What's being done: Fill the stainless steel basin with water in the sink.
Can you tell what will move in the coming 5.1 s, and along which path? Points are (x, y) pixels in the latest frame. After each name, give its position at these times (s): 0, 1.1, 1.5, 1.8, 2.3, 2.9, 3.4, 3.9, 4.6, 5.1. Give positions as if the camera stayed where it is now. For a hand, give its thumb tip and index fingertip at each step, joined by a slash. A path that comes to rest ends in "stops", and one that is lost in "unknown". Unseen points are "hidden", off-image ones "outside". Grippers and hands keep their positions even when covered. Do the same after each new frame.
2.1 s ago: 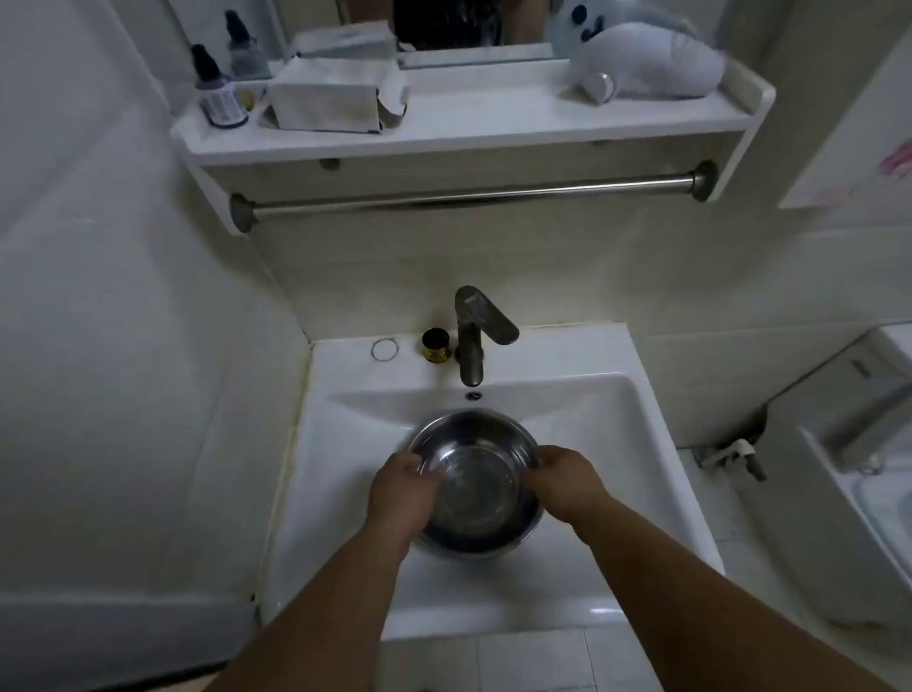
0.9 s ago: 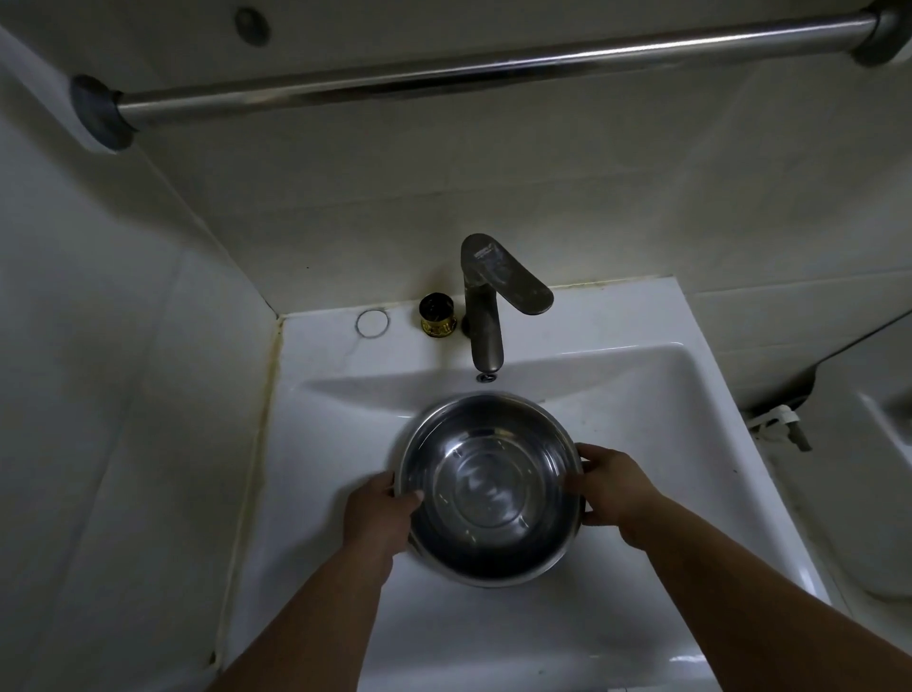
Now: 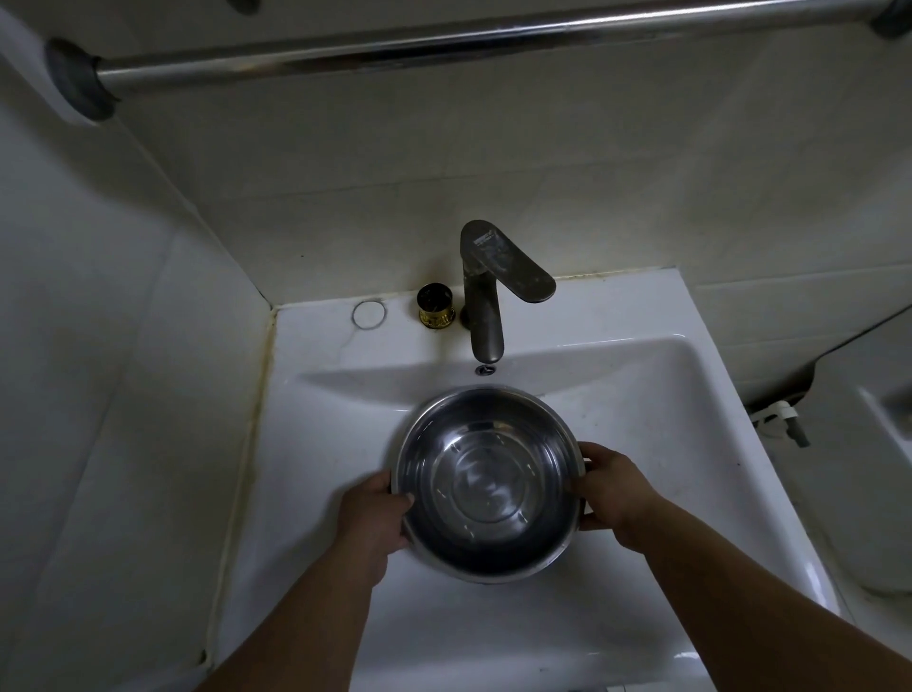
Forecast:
stainless steel basin: (487, 484) (488, 483) (488, 484) (487, 492) (497, 506) (534, 554) (602, 620) (757, 673) (884, 634) outside
left hand: (412, 506)/(417, 477) (410, 506)/(419, 477) (413, 515)/(421, 472) (411, 522)/(418, 476) (410, 536)/(421, 497) (418, 584)/(429, 531) (442, 660)/(462, 570) outside/(569, 600) (592, 662)/(618, 530) (656, 655)/(682, 537)
right hand: (571, 489)/(559, 451) (568, 497)/(555, 451) (569, 506)/(554, 450) (571, 513)/(552, 454) (590, 528)/(565, 467) (651, 577)/(623, 495) (769, 658)/(717, 534) outside/(908, 565) outside outside

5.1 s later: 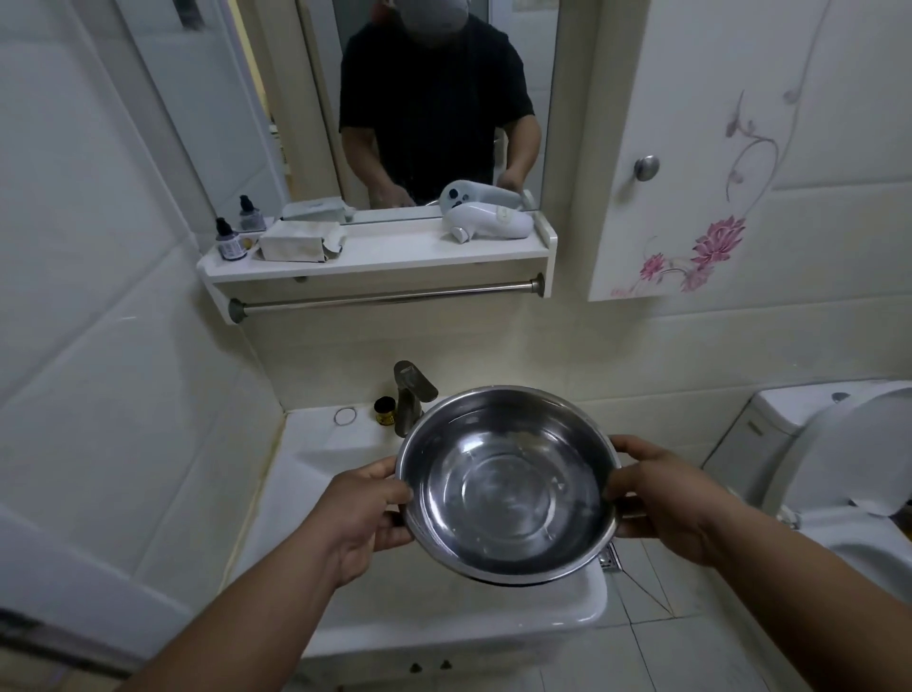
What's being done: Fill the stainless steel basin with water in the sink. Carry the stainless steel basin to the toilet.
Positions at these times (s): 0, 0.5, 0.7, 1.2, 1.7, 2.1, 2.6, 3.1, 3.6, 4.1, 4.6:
stainless steel basin: (509, 485) (526, 466) (527, 464) (531, 477) (563, 486) (600, 493) (653, 493) (744, 501) (785, 485) (783, 452) (805, 456)
left hand: (409, 503)/(425, 466) (428, 480)/(440, 441) (432, 470)/(446, 433) (435, 472)/(454, 444) (460, 478)/(478, 449) (494, 486)/(509, 453) (542, 490)/(557, 458) (632, 507)/(646, 471) (676, 492)/(691, 462) (696, 458)/(703, 430) (733, 474)/(734, 444)
right hand: (607, 499)/(585, 451) (630, 487)/(608, 441) (633, 490)/(611, 448) (639, 515)/(620, 473) (679, 525)/(654, 478) (724, 527)/(697, 483) (787, 529)/(753, 484) (871, 516)/(835, 485) (904, 490)/(877, 464) (890, 470)/(865, 438) (893, 460)/(854, 426)

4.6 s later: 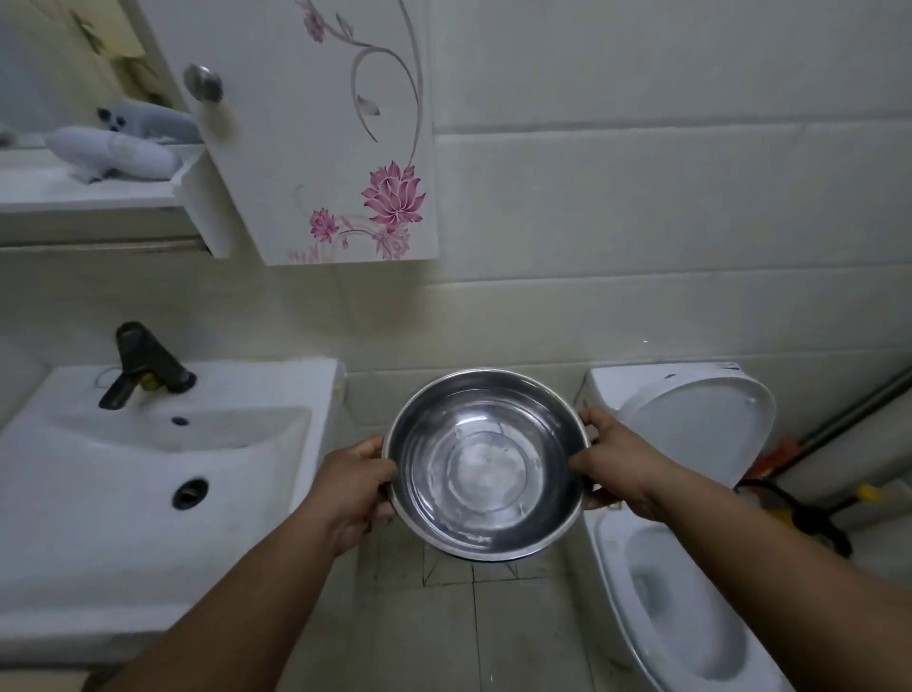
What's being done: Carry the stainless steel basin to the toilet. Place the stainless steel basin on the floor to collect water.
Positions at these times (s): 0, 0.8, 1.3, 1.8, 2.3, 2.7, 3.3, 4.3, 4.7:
stainless steel basin: (487, 464) (488, 468) (493, 495) (494, 512) (478, 525) (467, 529) (458, 541) (453, 551) (455, 550)
left hand: (398, 481)/(415, 445) (417, 486)/(430, 452) (434, 511)/(446, 482) (443, 525)/(453, 504) (433, 536)/(441, 512) (428, 539)/(434, 518) (421, 551)/(429, 534) (415, 560)/(423, 543) (418, 559)/(426, 543)
right hand: (577, 474)/(564, 430) (560, 476)/(547, 435) (552, 497)/(545, 466) (547, 521)/(539, 488) (522, 532)/(517, 505) (508, 536)/(503, 510) (499, 543)/(489, 525) (494, 557)/(484, 536) (495, 554)/(487, 535)

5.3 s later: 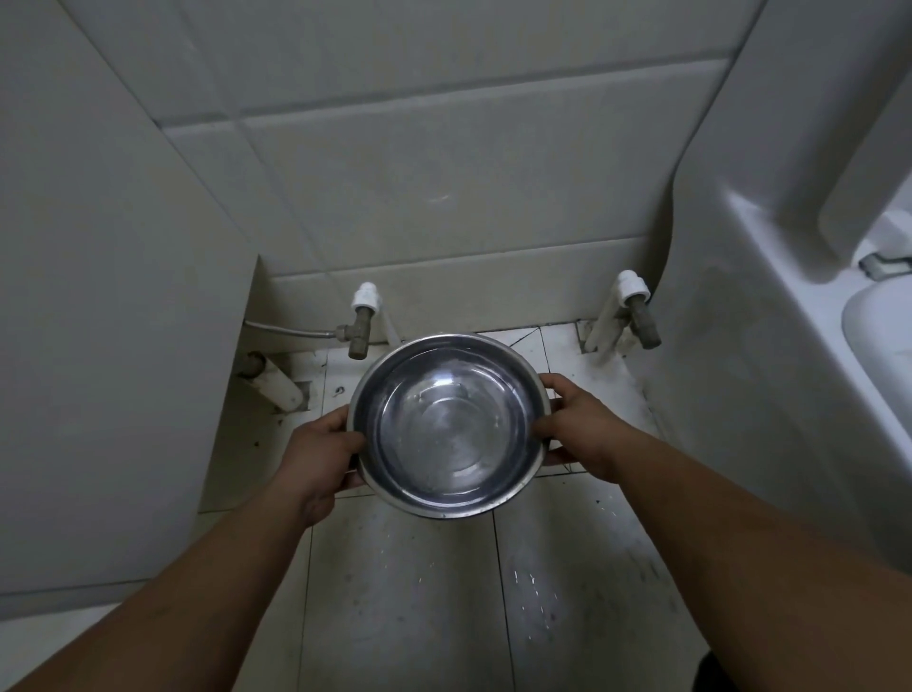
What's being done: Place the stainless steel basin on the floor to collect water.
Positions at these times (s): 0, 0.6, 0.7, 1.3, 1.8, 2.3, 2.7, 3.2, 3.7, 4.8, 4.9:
stainless steel basin: (449, 427) (455, 433) (454, 432) (453, 446) (447, 445) (441, 432) (442, 426) (438, 427) (436, 424) (441, 417) (442, 418)
left hand: (367, 450)/(382, 413) (368, 459)/(383, 420) (366, 457)/(380, 416) (363, 466)/(375, 430) (359, 468)/(374, 432) (358, 454)/(374, 420) (357, 448)/(376, 420) (354, 447)/(373, 418) (354, 444)/(373, 414) (357, 435)/(377, 408) (357, 433)/(377, 407)
right hand: (532, 439)/(520, 387) (543, 446)/(523, 391) (542, 447)/(523, 388) (539, 457)/(523, 400) (536, 455)/(514, 403) (527, 440)/(499, 405) (530, 433)/(504, 410) (525, 432)/(500, 409) (526, 429)/(501, 410) (525, 407)/(505, 396) (525, 405)/(505, 394)

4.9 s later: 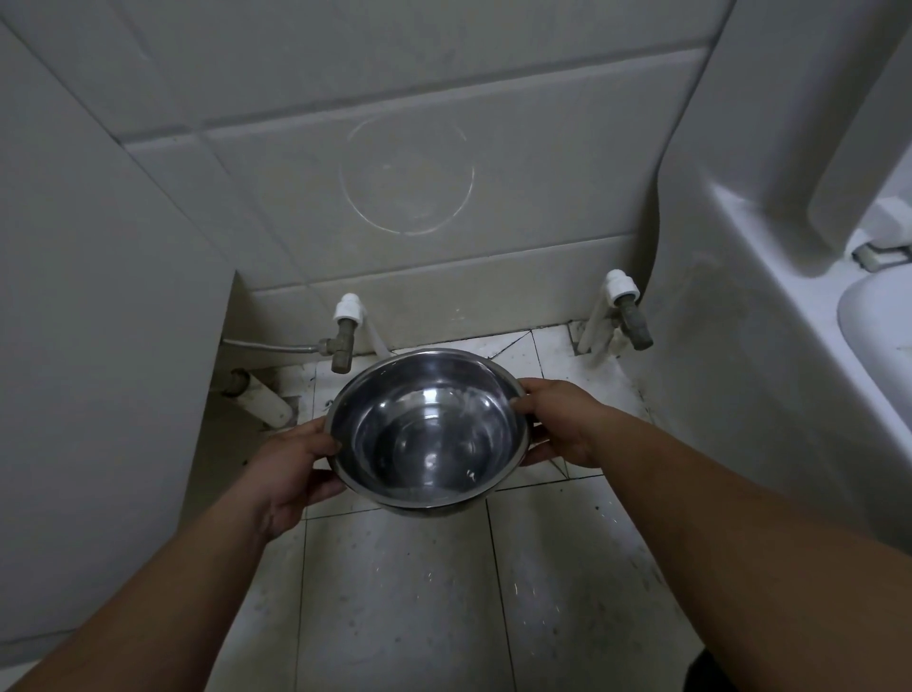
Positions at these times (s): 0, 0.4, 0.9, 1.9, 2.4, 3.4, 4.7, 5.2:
stainless steel basin: (429, 431) (429, 432) (426, 433) (423, 431) (422, 428) (423, 424) (418, 418) (421, 410)
left hand: (341, 452)/(361, 423) (338, 449)/(358, 420) (335, 444)/(356, 417) (334, 440)/(356, 418) (332, 437)/(354, 413) (327, 436)/(346, 406) (320, 425)/(342, 399) (319, 409)/(341, 389)
right hand: (516, 414)/(495, 404) (518, 416)/(496, 408) (517, 422)/(496, 412) (518, 430)/(494, 412) (519, 423)/(498, 409) (525, 421)/(496, 399) (518, 399)/(492, 389) (519, 394)/(494, 387)

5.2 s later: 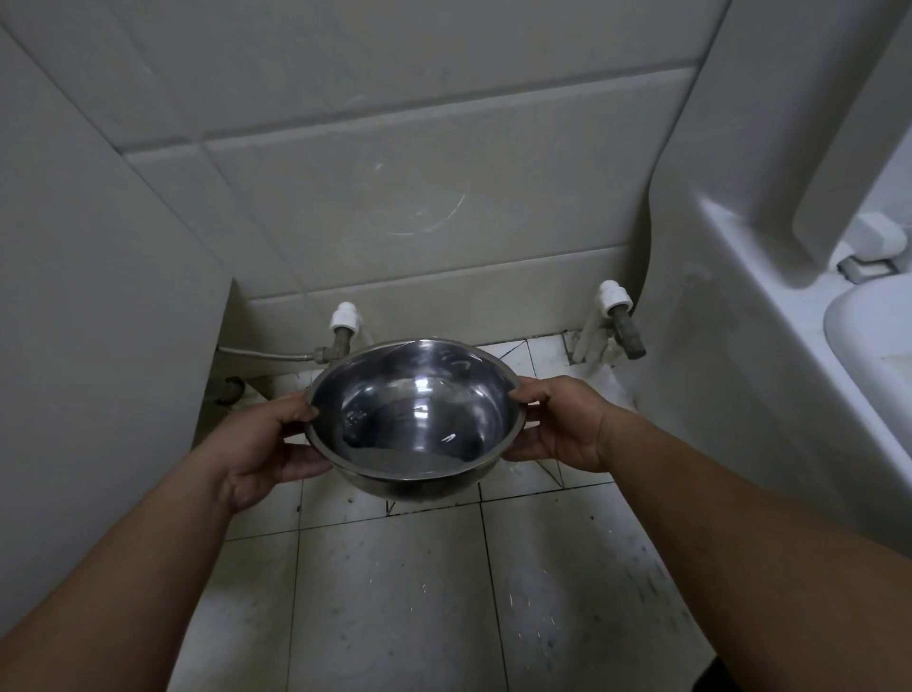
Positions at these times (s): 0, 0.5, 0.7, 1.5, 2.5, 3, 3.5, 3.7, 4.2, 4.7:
stainless steel basin: (416, 418) (411, 420) (410, 419) (413, 416) (417, 414) (415, 414) (410, 412) (409, 412) (403, 410) (399, 407)
left hand: (314, 417)/(337, 397) (309, 416)/(333, 399) (309, 413)/(333, 400) (310, 406)/(327, 404) (312, 401)/(324, 400) (309, 396)/(325, 396) (304, 393)/(319, 398) (304, 390)/(318, 394) (302, 382)/(314, 393) (296, 374)/(311, 387)

